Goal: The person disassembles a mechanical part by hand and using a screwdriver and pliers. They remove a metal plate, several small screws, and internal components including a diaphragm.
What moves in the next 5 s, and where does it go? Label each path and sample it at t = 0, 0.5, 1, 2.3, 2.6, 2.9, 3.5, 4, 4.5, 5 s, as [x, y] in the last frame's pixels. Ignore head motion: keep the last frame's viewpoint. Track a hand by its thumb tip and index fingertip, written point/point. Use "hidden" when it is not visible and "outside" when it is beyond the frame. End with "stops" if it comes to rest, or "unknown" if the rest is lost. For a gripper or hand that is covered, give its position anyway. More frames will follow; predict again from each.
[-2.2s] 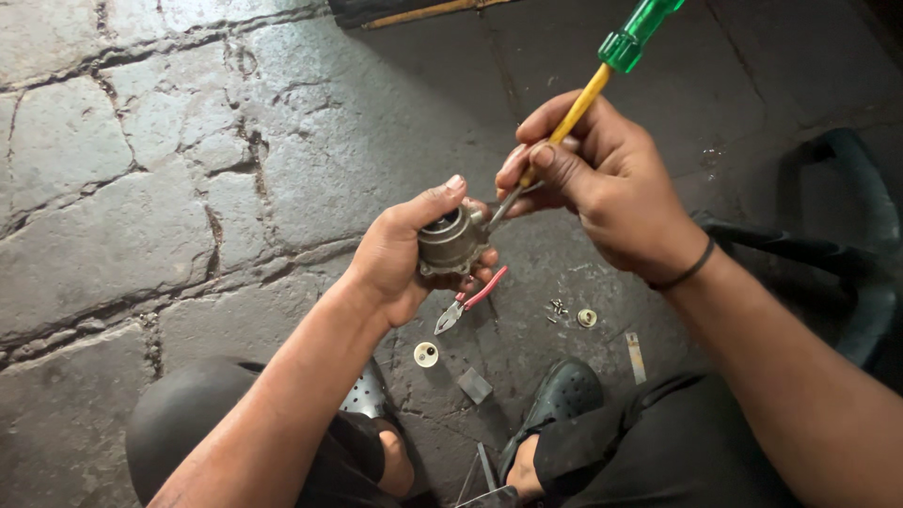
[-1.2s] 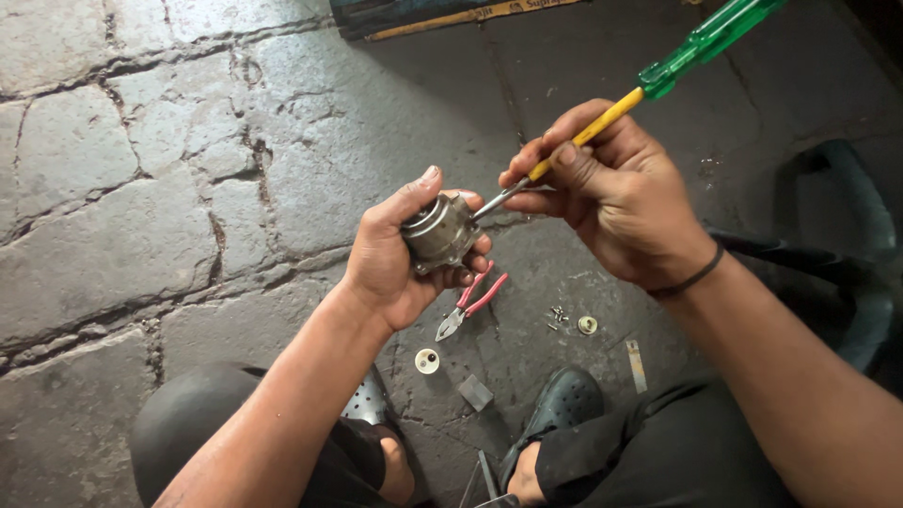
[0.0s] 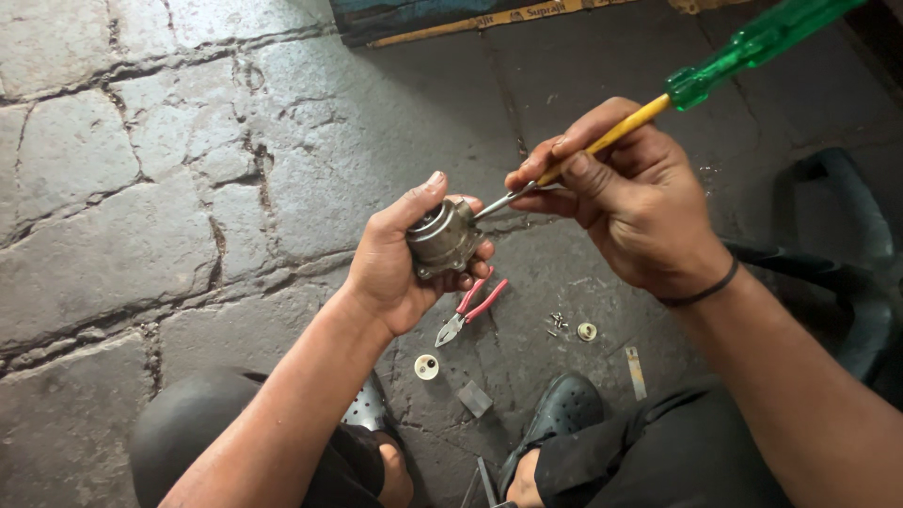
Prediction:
round metal housing: [444, 238] [448, 246] [453, 249] [461, 254] [458, 250] [454, 243] [454, 240] [456, 240] [445, 230] [442, 227]
green and yellow screwdriver: [660, 104] [663, 97] [636, 106] [597, 135] [589, 129] [645, 93] [620, 103] [620, 105] [610, 115] [615, 124]
left hand: [433, 175]/[474, 206] [445, 181]/[477, 214] [456, 187]/[482, 217] [476, 208]/[482, 225] [475, 204]/[480, 217] [467, 196]/[473, 208] [466, 197]/[472, 202] [462, 191]/[471, 203] [425, 171]/[462, 203] [419, 170]/[452, 202]
right hand: [572, 152]/[571, 145] [574, 152]/[571, 145] [553, 173]/[547, 169] [535, 199]/[520, 188] [534, 199]/[517, 186] [576, 150]/[564, 137] [551, 153]/[540, 139] [549, 153]/[541, 141] [539, 163]/[534, 151] [536, 172]/[532, 162]

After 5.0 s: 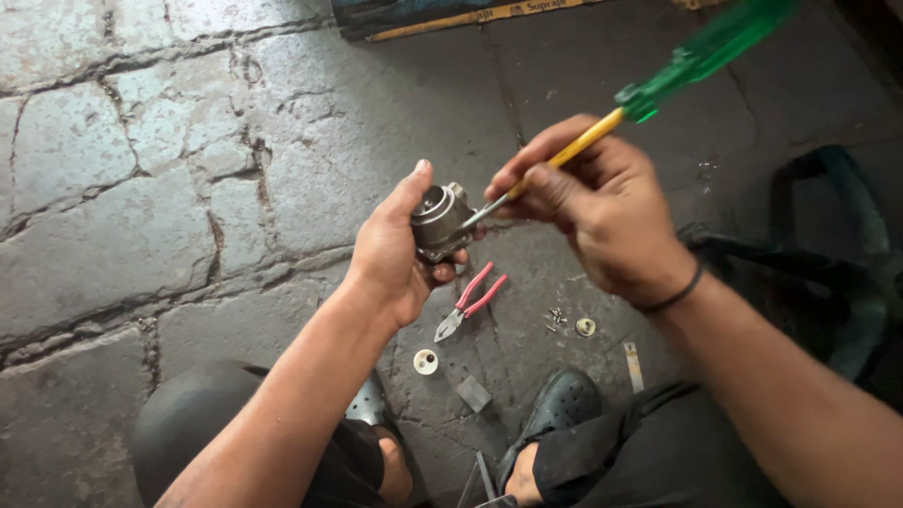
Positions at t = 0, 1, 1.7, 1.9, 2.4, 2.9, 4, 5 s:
round metal housing: [442, 222] [436, 215] [438, 217] [446, 215] [458, 217] [461, 216] [454, 222] [457, 224]
green and yellow screwdriver: [617, 117] [632, 114] [634, 126] [627, 127] [631, 113] [615, 135] [644, 110] [635, 110]
left hand: [419, 164]/[452, 197] [413, 158]/[447, 195] [411, 173]/[452, 197] [421, 177]/[455, 195] [446, 180]/[449, 189] [455, 187]/[457, 174] stops
right hand: [537, 165]/[533, 156] [541, 165]/[538, 157] [542, 174]/[535, 169] [544, 174]/[534, 171] [547, 168]/[539, 158] [533, 189]/[528, 179] [554, 161]/[551, 148] [559, 164]/[548, 155]

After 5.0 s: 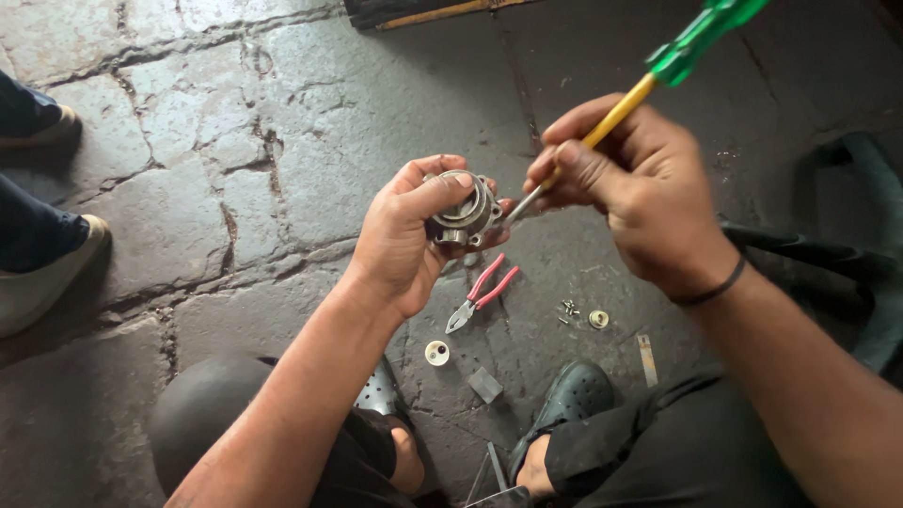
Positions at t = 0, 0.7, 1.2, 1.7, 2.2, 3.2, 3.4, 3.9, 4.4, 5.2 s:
round metal housing: [463, 209] [459, 208] [462, 207] [448, 193] [378, 167] [418, 179] [419, 181] [421, 190] [452, 340] [447, 492]
green and yellow screwdriver: [646, 85] [641, 92] [593, 121] [623, 156] [616, 205] [558, 207] [573, 223] [601, 163] [629, 184] [628, 196]
left hand: [460, 176]/[460, 161] [464, 180]/[461, 159] [462, 175]/[459, 158] [376, 148]/[447, 170] [294, 139]/[367, 140] [332, 137]/[399, 140] [339, 135]/[398, 137] [387, 161]/[403, 146] [404, 195]/[425, 210] [435, 408]/[424, 405]
right hand: [567, 144]/[555, 135] [555, 146]/[549, 135] [528, 177]/[520, 166] [516, 197]/[512, 181] [500, 252]/[491, 228] [544, 248]/[531, 250] [574, 274]/[596, 250] [587, 190]/[584, 206] [628, 149]/[593, 199] [633, 157]/[606, 201]

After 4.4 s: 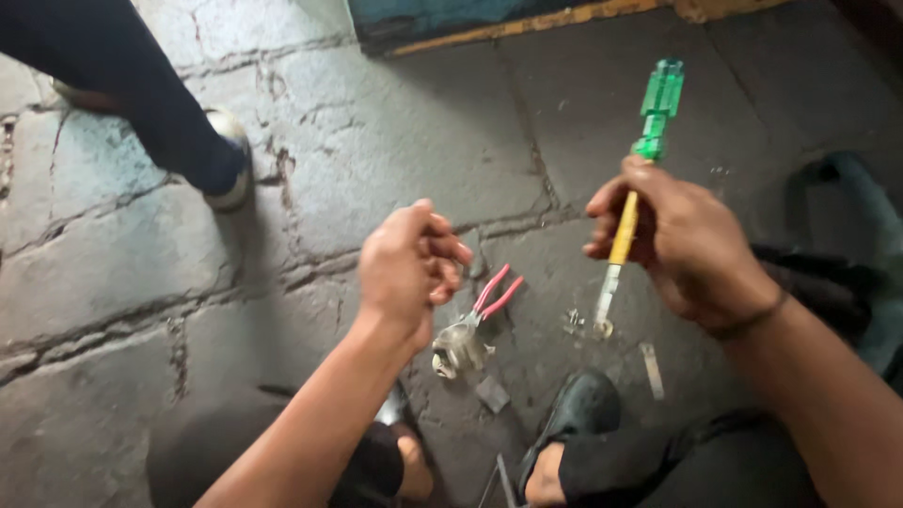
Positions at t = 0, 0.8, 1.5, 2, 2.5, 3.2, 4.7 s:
round metal housing: [460, 349] [449, 501] [463, 414] [474, 344] [420, 276] [433, 247] [537, 230]
green and yellow screwdriver: [634, 198] [633, 208] [599, 217] [550, 325] [504, 339] stops
white round plastic cap: [441, 360] [441, 360] [441, 360] [441, 360] [431, 371] [469, 342] [469, 342]
left hand: [414, 205]/[433, 220] [437, 416]/[426, 412] [464, 495]/[462, 493] [475, 336]/[471, 346] [397, 267]/[419, 280] [400, 219]/[435, 240] [546, 246]/[514, 225]
right hand: [633, 164]/[599, 211] [637, 171]/[611, 213] [580, 183]/[571, 220] [537, 327]/[535, 333] [444, 401]/[430, 391] [461, 286]/[462, 274] [565, 249]/[535, 203]

